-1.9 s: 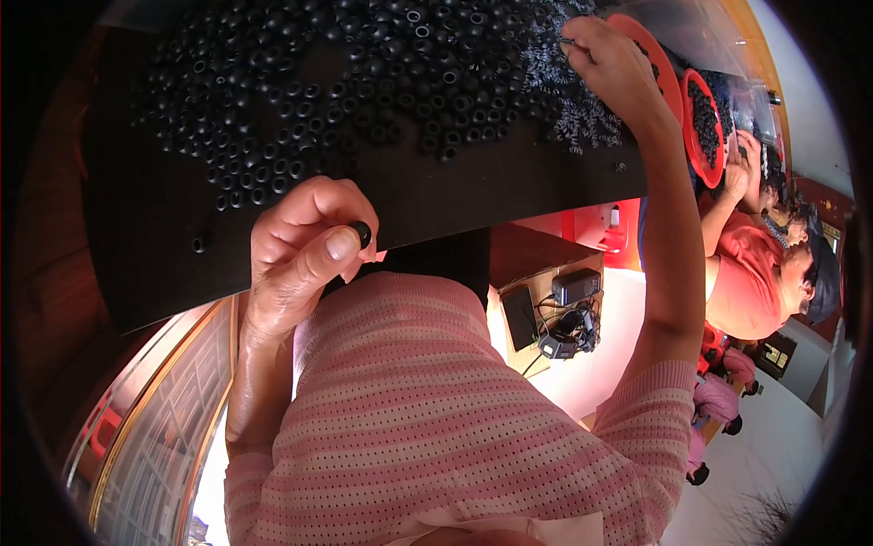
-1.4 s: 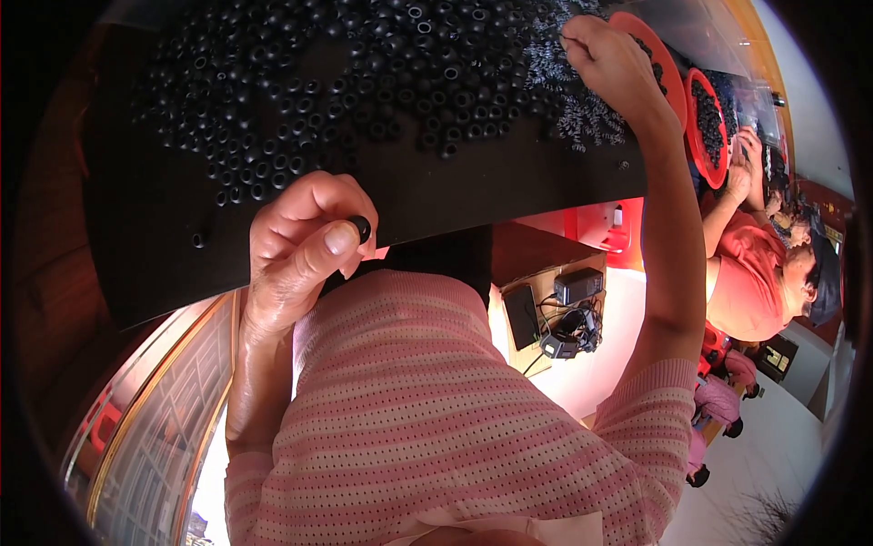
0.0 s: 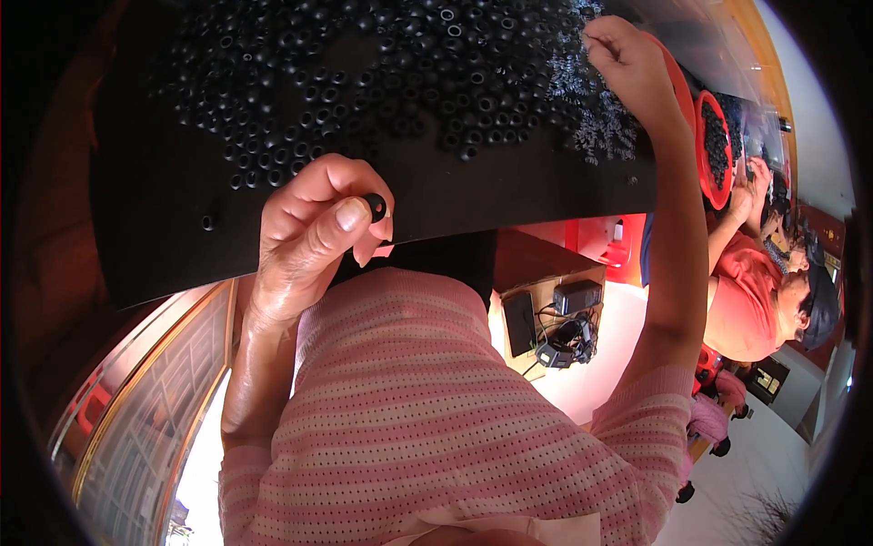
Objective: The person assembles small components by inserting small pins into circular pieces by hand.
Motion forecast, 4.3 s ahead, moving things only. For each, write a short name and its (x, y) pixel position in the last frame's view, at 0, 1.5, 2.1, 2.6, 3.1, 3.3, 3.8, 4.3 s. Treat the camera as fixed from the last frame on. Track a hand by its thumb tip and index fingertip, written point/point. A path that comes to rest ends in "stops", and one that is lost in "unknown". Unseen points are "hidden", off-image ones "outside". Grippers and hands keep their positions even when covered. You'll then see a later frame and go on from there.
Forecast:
black round plastic shell: (374, 207) (345, 167) (382, 193) (385, 204) (385, 202) (384, 204) (379, 199) (370, 189)
small metal spring: (587, 38) (347, 166) hidden hidden hidden hidden hidden hidden
left hand: (355, 200)/(383, 200) (308, 159)/(353, 154) (357, 185)/(389, 192) (361, 193)/(391, 209) (363, 194)/(395, 207) (359, 193)/(391, 206) (353, 189)/(387, 199) (348, 179)/(379, 184)
right hand: (591, 42)/(588, 32) (379, 184)/(350, 141) (426, 88)/(415, 61) (399, 40)/(401, 37) (386, 58)/(390, 45) (383, 57)/(389, 50) (395, 89)/(390, 79) (423, 166)/(411, 154)

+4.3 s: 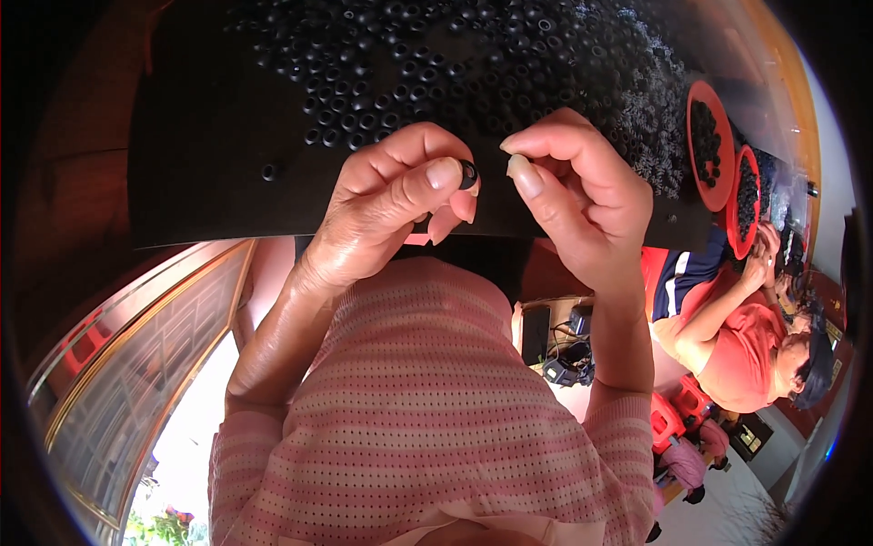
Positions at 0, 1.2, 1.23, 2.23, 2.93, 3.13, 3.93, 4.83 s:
black round plastic shell: (467, 175) (471, 194) (471, 195) (467, 191) (470, 194) (469, 195) (463, 223) hidden
small black plastic pin: hidden (488, 190) (488, 190) (483, 195) (482, 206) (481, 208) hidden hidden
left hand: (451, 159)/(471, 172) (458, 177)/(478, 188) (458, 177)/(478, 188) (450, 158)/(477, 190) (452, 167)/(476, 200) (453, 167)/(476, 200) (456, 182)/(456, 231) (463, 177)/(448, 244)
right hand: (519, 165)/(514, 152) (502, 195)/(495, 180) (502, 195)/(495, 180) (482, 201)/(490, 178) (472, 216)/(491, 192) (472, 218)/(492, 197) (453, 235)/(474, 197) (722, 148)/(726, 145)

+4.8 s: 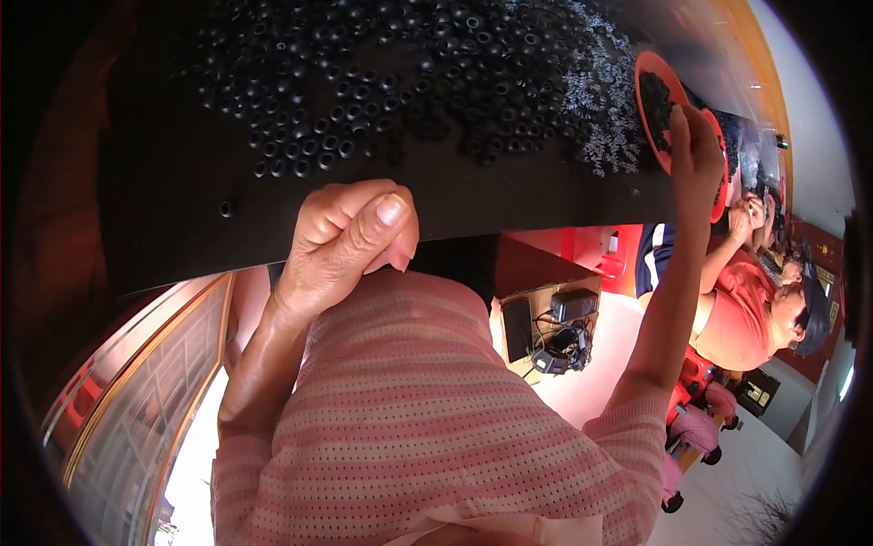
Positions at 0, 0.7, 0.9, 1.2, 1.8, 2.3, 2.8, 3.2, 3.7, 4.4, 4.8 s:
black round plastic shell: hidden (472, 153) (469, 154) (459, 196) (430, 198) (417, 191) (408, 206) stops
left hand: (394, 188)/(398, 254) (408, 203)/(403, 254) (412, 202)/(407, 251) (392, 174)/(415, 214) (399, 177)/(426, 189) (397, 177)/(428, 179) (396, 197)/(417, 205) (405, 200)/(420, 205) stops
right hand: (674, 111)/(679, 107) (478, 171)/(481, 139) (478, 165)/(471, 134) (454, 209)/(469, 142) (430, 198)/(415, 153) (420, 205)/(420, 172) (574, 159)/(577, 145) (600, 139)/(600, 121) (606, 154)/(608, 139) (607, 142)/(601, 124) (607, 134)/(604, 116)

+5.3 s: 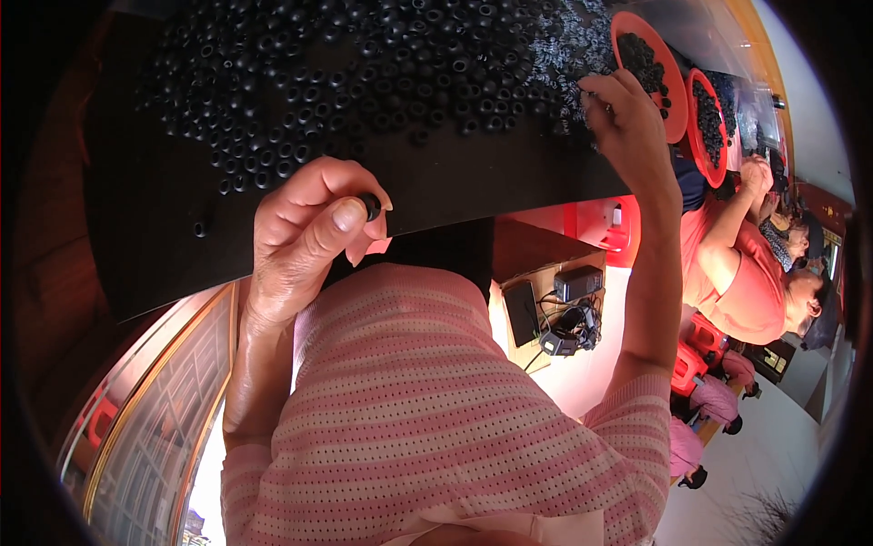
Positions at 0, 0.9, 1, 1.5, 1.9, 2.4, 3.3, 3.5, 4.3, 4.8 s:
black round plastic shell: (368, 206) (368, 208) (368, 208) (369, 204) (368, 207) (364, 207) (352, 187) (347, 186) (347, 184) (361, 192)
small metal spring: hidden (577, 85) (582, 83) (540, 75) (580, 69) (590, 80) (348, 179) (352, 177) hidden hidden
left hand: (354, 200)/(381, 199) (351, 202)/(379, 200) (350, 198)/(378, 197) (352, 199)/(380, 197) (353, 202)/(380, 200) (348, 201)/(376, 199) (323, 172)/(361, 174) (315, 173)/(359, 173) (312, 173)/(356, 165) (337, 184)/(378, 195)
right hand: (593, 96)/(591, 84) (583, 88)/(588, 79) (585, 88)/(589, 77) (539, 86)/(539, 67) (592, 80)/(586, 63) (597, 86)/(595, 71) (368, 174)/(355, 162) (366, 173)/(346, 158) (362, 195)/(331, 167) (408, 87)/(387, 68)

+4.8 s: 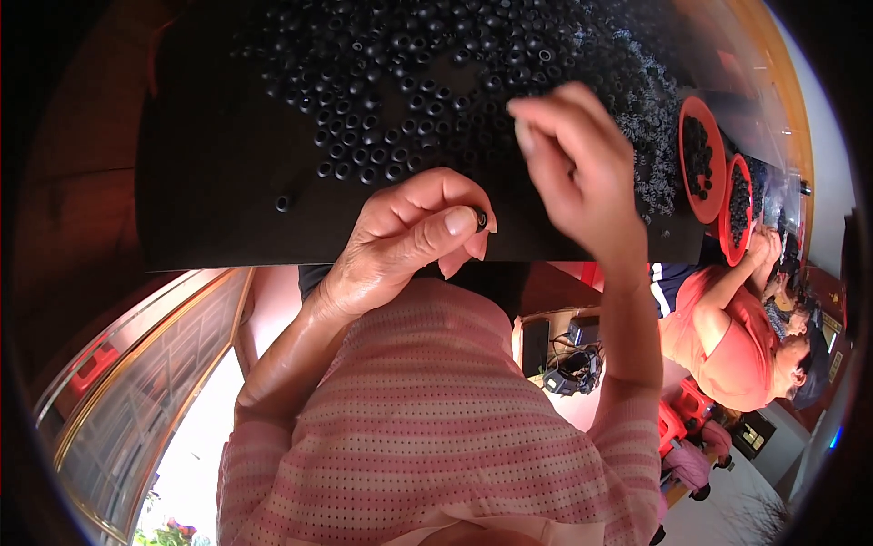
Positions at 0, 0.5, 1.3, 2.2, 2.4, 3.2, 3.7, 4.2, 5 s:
black round plastic shell: (479, 218) (483, 222) (461, 197) (472, 211) (475, 210) (480, 217) stops
left hand: (467, 207)/(486, 223) (475, 215)/(492, 223) (439, 178)/(476, 189) (462, 201)/(477, 207) (465, 201)/(481, 208) (469, 196)/(486, 212) (468, 204)/(487, 216) (470, 208)/(489, 220) (468, 212)/(489, 222)
right hand: (529, 134)/(521, 113) (480, 75)/(482, 70) (495, 166)/(480, 149) (509, 220)/(509, 207) (516, 215)/(512, 211) (495, 225)/(497, 207) (506, 219)/(503, 209) (507, 225)/(507, 215) (507, 223)/(512, 211)

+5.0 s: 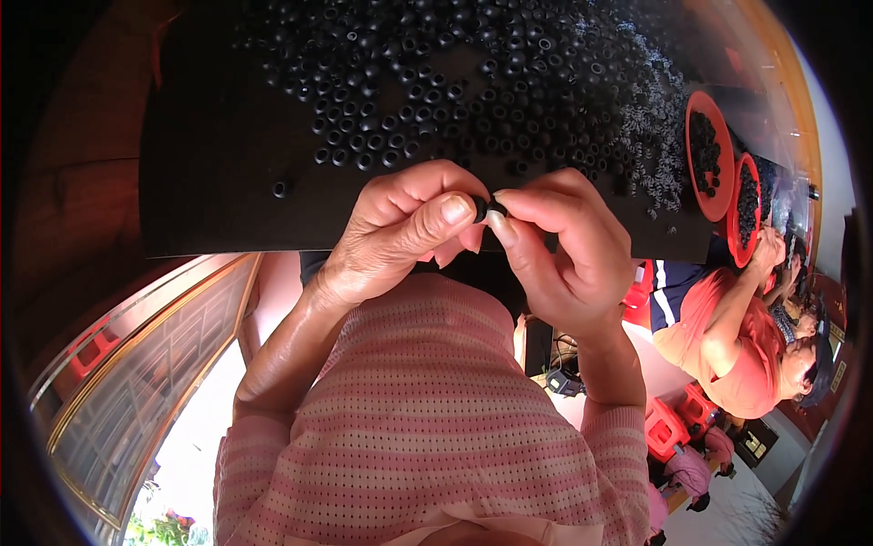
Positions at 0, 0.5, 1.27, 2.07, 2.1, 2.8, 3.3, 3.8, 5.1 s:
black round plastic shell: (477, 209) (471, 202) (477, 215) (478, 221) (477, 222) (492, 236) (491, 235) (482, 250) hidden
small black plastic pin: (496, 207) (483, 214) (485, 229) (500, 234) (500, 235) (503, 243) (495, 246) hidden hidden
left hand: (463, 196)/(486, 209) (452, 186)/(482, 203) (464, 198)/(488, 219) (466, 195)/(492, 227) (465, 193)/(491, 227) (496, 222)/(496, 242) (491, 221)/(487, 250) (481, 221)/(473, 249) (475, 214)/(469, 254)
right hand: (504, 209)/(508, 194) (483, 221)/(489, 201) (484, 237)/(496, 220) (496, 237)/(508, 220) (499, 238)/(510, 222) (507, 248)/(517, 234) (494, 255)/(495, 197) (478, 263)/(488, 223) (695, 158)/(696, 151)

